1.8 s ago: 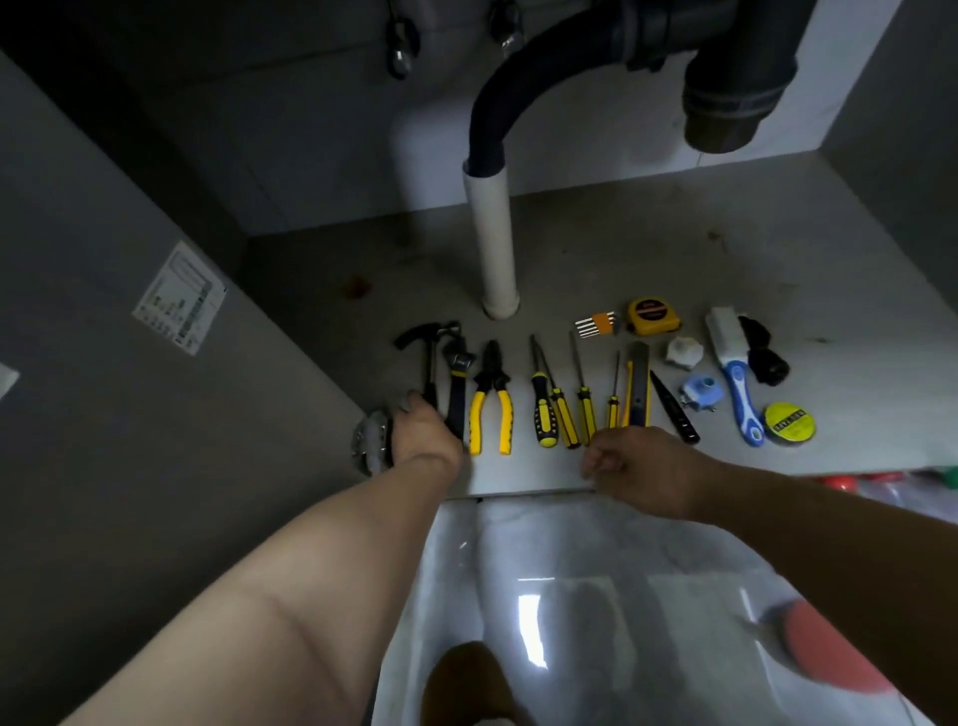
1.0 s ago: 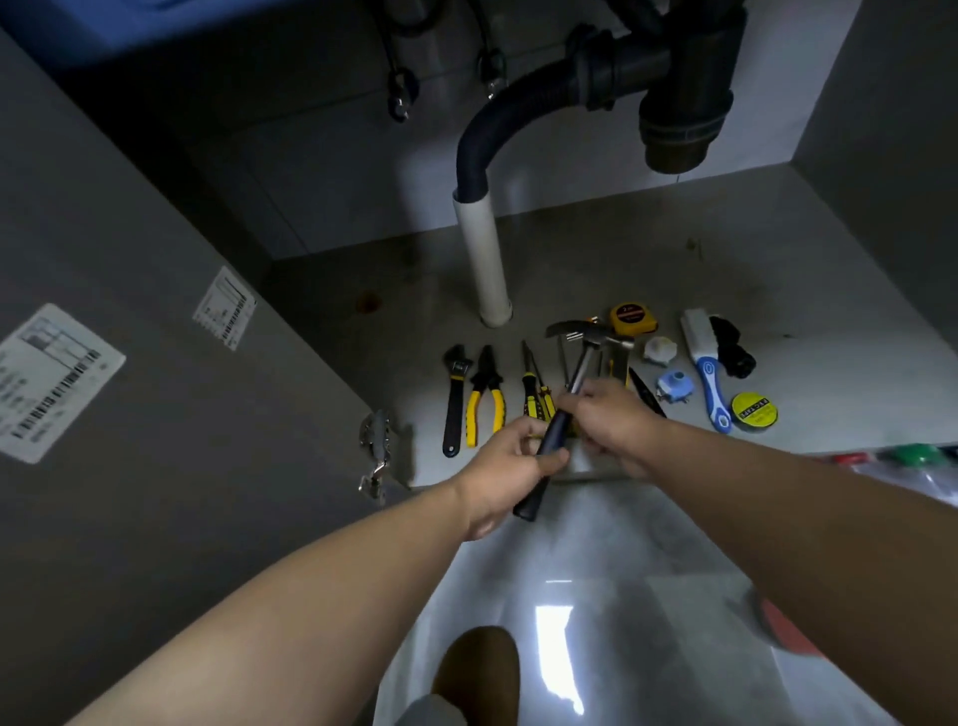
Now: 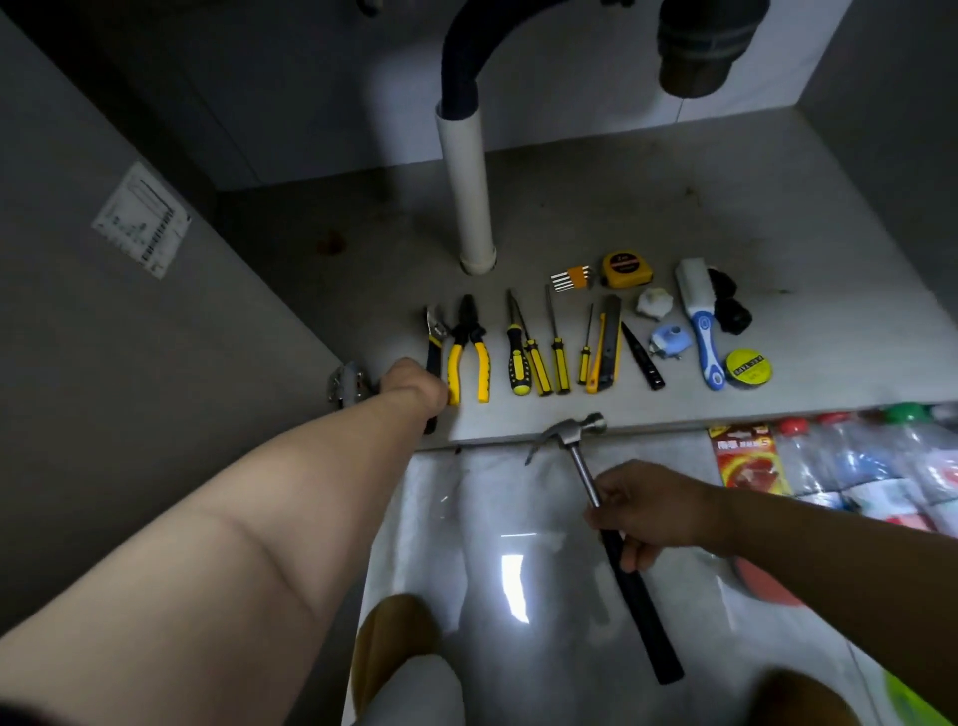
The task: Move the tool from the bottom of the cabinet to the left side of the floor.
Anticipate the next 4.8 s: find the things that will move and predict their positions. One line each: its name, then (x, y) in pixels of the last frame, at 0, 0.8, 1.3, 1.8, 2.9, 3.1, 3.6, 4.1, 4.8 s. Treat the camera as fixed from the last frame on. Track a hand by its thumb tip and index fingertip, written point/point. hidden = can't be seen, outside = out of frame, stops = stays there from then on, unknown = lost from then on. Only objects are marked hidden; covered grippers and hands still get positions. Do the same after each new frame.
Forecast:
claw hammer: (614, 542) (683, 582) (631, 554) (611, 533) stops
adjustable wrench: (434, 364) (592, 561) (565, 532) (560, 520) stops
yellow-handled pliers: (469, 349) (469, 349) (469, 349) (469, 349) (479, 346) (541, 337) (624, 366) (607, 474) (598, 533)
thick black-and-yellow screwdriver: (516, 344) (516, 344) (516, 344) (516, 344) (516, 344) (516, 344) (518, 342) (520, 357) (528, 523)
left hand: (439, 397)/(427, 391) (598, 585)/(597, 574) (573, 552)/(577, 549) (563, 527)/(561, 529) (512, 371)/(465, 367) (560, 388)/(519, 353) (524, 369)/(519, 345) (531, 393)/(518, 392) (529, 566)/(520, 565)
right hand: (583, 512)/(600, 521) (654, 548)/(678, 568) (616, 543)/(624, 549) (606, 533)/(598, 525) (530, 370)/(533, 387) (526, 343)/(538, 356) (596, 354)/(602, 358) (581, 494)/(584, 489) (572, 537)/(602, 534)

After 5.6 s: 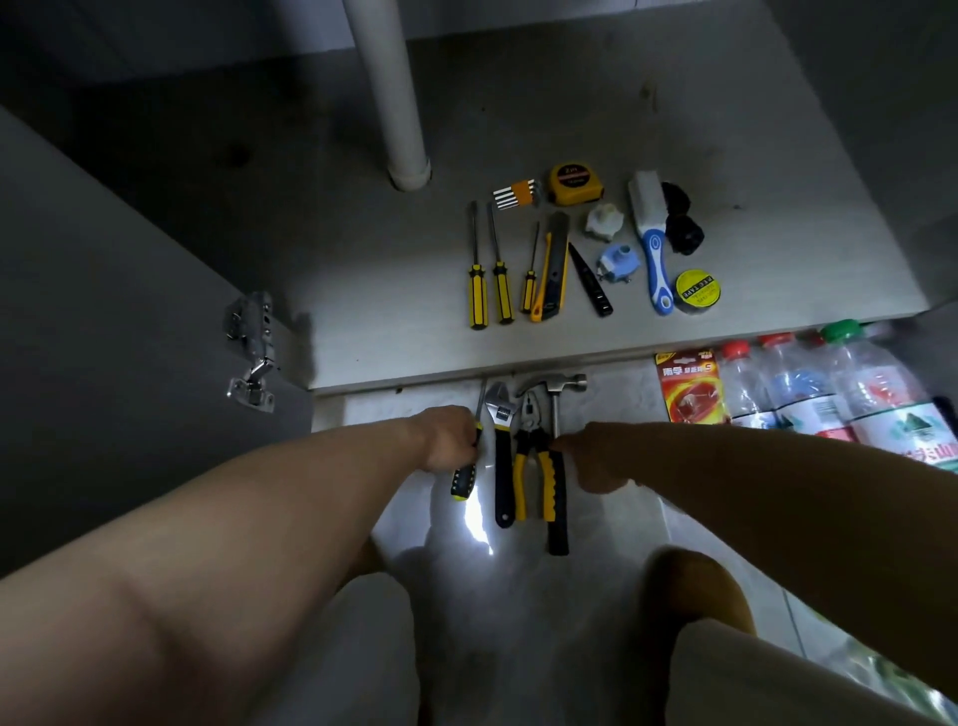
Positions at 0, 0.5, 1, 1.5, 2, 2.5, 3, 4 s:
yellow striped screwdriver: (476, 268) (475, 261) (462, 288) (482, 299) (484, 466) (451, 446) (468, 462) (478, 457)
yellow striped screwdriver: (500, 265) (500, 265) (500, 265) (500, 265) (500, 265) (500, 265) (500, 265) (478, 317)
small yellow screwdriver: (531, 269) (531, 269) (531, 269) (531, 269) (531, 269) (531, 269) (531, 269) (525, 312)
yellow utility knife: (552, 266) (553, 265) (549, 290) (550, 412) (582, 465) stops
left hand: (474, 443)/(464, 448) (493, 321)/(504, 296) (446, 321)/(460, 322) (452, 361)/(469, 334) (460, 503)/(473, 477) (443, 473)/(445, 450) (480, 447)/(476, 451) (466, 358)/(465, 336)
right hand: (574, 472)/(553, 445) (555, 335)/(553, 310) (562, 327)/(562, 284) (550, 451)/(560, 425) (590, 476)/(593, 474) (575, 472)/(584, 443) (570, 434)/(571, 410) (539, 330)/(536, 298)

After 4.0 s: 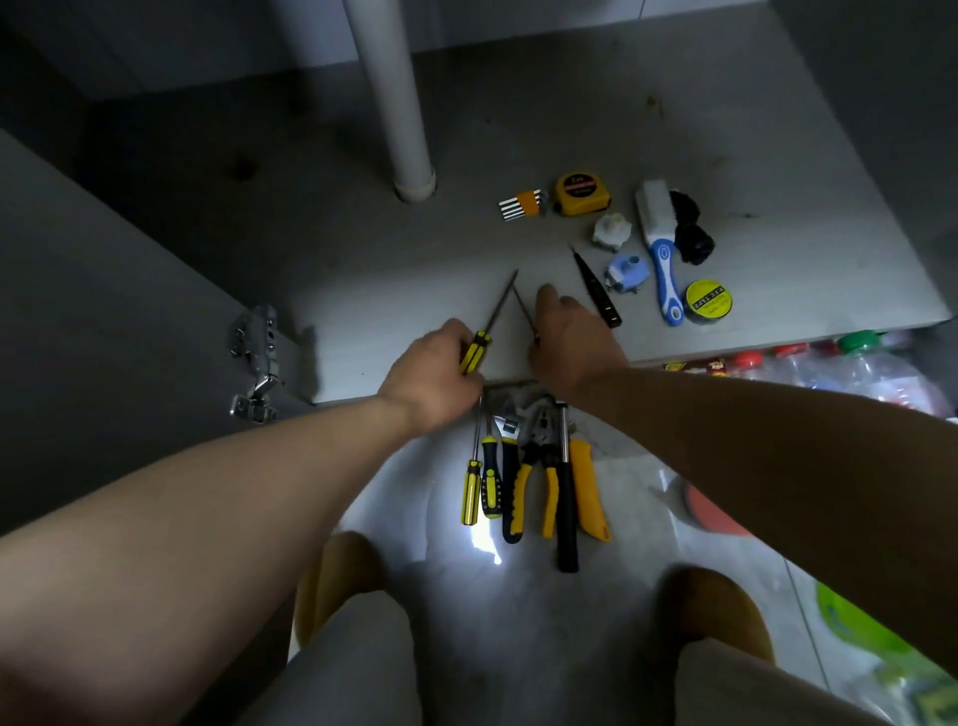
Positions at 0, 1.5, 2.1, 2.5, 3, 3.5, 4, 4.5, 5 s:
yellow striped screwdriver: (485, 329) (466, 463) (469, 475) stops
small yellow screwdriver: (533, 326) (600, 470) stops
black tester pen: (596, 289) (596, 289) (603, 285) (576, 280) (531, 449) (448, 448) (447, 451) stops
yellow-labelled tape roll: (708, 299) (708, 299) (707, 296) (702, 312) (657, 387) (619, 449) stops
blue plastic fitting: (627, 271) (627, 271) (627, 271) (627, 271) (627, 271) (627, 271) (627, 271) (630, 261) (576, 360)
blue-and-white brush: (662, 250) (662, 250) (662, 250) (662, 250) (662, 250) (662, 250) (662, 250) (664, 245) (649, 297)
left hand: (472, 372)/(472, 349) (465, 489)/(466, 481) (606, 341)/(623, 298) (564, 332)/(567, 305) (486, 472)/(508, 455) (442, 482)/(440, 471) (464, 445)/(462, 441) (652, 328)/(668, 254) (582, 377)/(595, 356)
right hand: (546, 342)/(543, 309) (617, 464)/(609, 450) (696, 328)/(718, 270) (676, 329)/(706, 289) (643, 505)/(633, 466) (615, 464)/(609, 417) (633, 396)/(651, 408) (657, 293)/(680, 275) (628, 355)/(659, 354)

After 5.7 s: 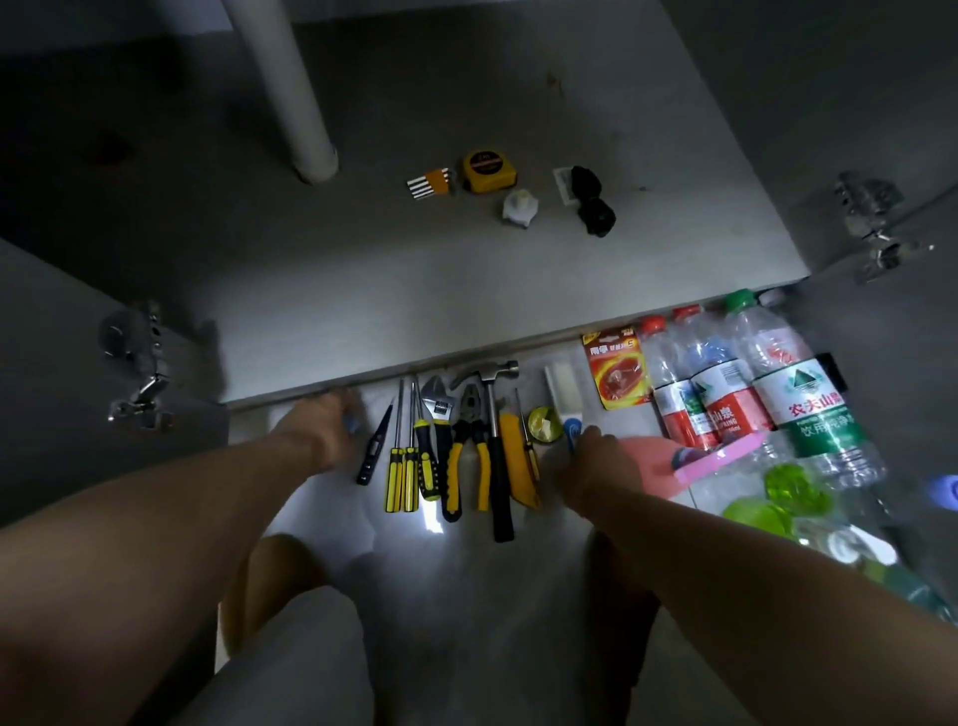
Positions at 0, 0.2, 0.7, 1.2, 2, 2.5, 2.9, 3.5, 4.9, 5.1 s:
pink spray bottle: (662, 466) (662, 466) (662, 466) (703, 496) (739, 540) (769, 529) (781, 523) (766, 518) stops
green soap pump bottle: (775, 524) (775, 524) (775, 524) (775, 524) (776, 542) (804, 553) (817, 562) stops
plastic bag of sponges: (906, 581) (906, 581) (906, 581) (906, 581) (906, 581) (906, 581) outside outside (659, 439) (655, 416)
left hand: (349, 432)/(353, 426) (354, 435)/(342, 422) (522, 458)/(528, 414) (750, 496)/(741, 471) (784, 556)/(795, 549) (826, 540)/(835, 530) (824, 554)/(849, 527) (811, 567)/(822, 506) (677, 434)/(631, 424) (660, 409)/(621, 408)
right hand: (566, 461)/(582, 448) (564, 461)/(579, 427) (675, 371)/(674, 382) (761, 554)/(760, 512) (749, 555)/(815, 578) (815, 560)/(874, 559) (917, 639)/outside (889, 637)/(851, 634) (642, 462)/(663, 420) (677, 450)/(711, 410)

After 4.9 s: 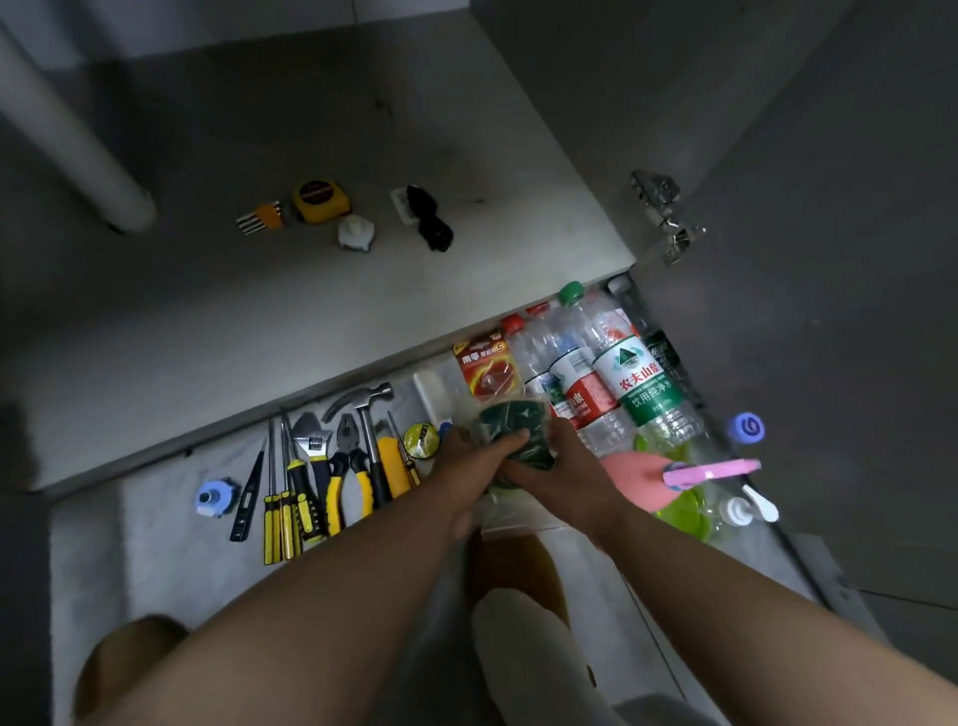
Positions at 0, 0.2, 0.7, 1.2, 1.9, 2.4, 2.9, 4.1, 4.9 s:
plastic bag of sponges: (513, 437) (513, 415) (522, 423) stops
white plastic fitting: (356, 232) (356, 232) (356, 232) (356, 232) (293, 379) (240, 502) (166, 509) (169, 496) (169, 496)
small black bundle: (430, 219) (430, 219) (430, 219) (430, 219) (424, 260) (422, 428) (401, 396) stops
hex key set in orange holder: (262, 219) (262, 219) (262, 219) (262, 219) (262, 219) (262, 219) (262, 219) (265, 213) (310, 279)
yellow tape measure: (320, 201) (320, 201) (320, 201) (320, 201) (320, 201) (320, 201) (320, 201) (314, 200) (384, 312)
left hand: (530, 429)/(496, 426) (517, 408)/(489, 412) (517, 448)/(511, 414) (328, 342)/(333, 310) (337, 290)/(355, 278) (251, 523)/(250, 500) (164, 511)/(155, 494) (268, 256)/(266, 211) (305, 280)/(292, 249)
right hand: (497, 463)/(517, 419) (529, 445)/(556, 401) (535, 411)/(541, 389) (424, 298)/(416, 289) (427, 285)/(429, 261) (439, 435)/(428, 432) (404, 431)/(395, 401) (326, 254)/(291, 183) (374, 342)/(367, 285)

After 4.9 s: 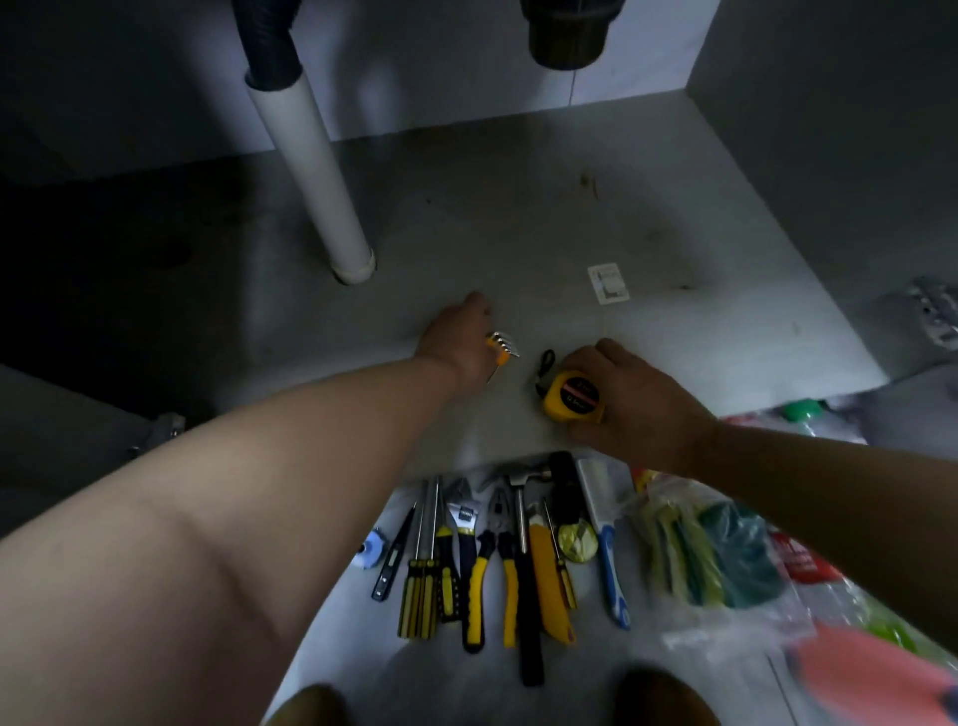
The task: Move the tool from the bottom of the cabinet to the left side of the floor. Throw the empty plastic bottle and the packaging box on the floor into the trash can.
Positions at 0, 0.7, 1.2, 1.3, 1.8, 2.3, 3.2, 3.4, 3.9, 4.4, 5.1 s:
hex key set in orange holder: (500, 349) (357, 617) (310, 648) (331, 648) (346, 616) (352, 644) hidden hidden hidden hidden hidden
yellow tape measure: (573, 397) (501, 563) (417, 680) (429, 690) (440, 692) (440, 692) (440, 692) (440, 692) (440, 692) (440, 692) hidden
green-capped plastic bottle: (816, 419) (816, 419) (816, 419) (816, 419) (816, 419) (816, 419) (862, 484) (815, 494) (685, 475) (757, 471) hidden
red-capped plastic bottle: (801, 557) (801, 557) (801, 557) (801, 557) (801, 557) (801, 557) (801, 557) (797, 541) (790, 510) (866, 531) hidden
left hand: (495, 349)/(486, 316) (347, 610)/(350, 614) (311, 632)/(314, 623) (330, 634)/(335, 623) (332, 609)/(332, 590) (484, 559)/(471, 559) (898, 554)/(826, 531) (914, 512)/(836, 488) (748, 495)/(694, 460) (848, 516)/(771, 457) unknown
right hand: (563, 431)/(563, 367) (494, 596)/(494, 539) (431, 698)/(404, 650) (445, 680)/(411, 636) (454, 636)/(439, 613) (640, 576)/(617, 548) (850, 541)/(905, 500) (839, 572)/(834, 522) (803, 561)/(843, 537) (875, 581)/(911, 557) unknown

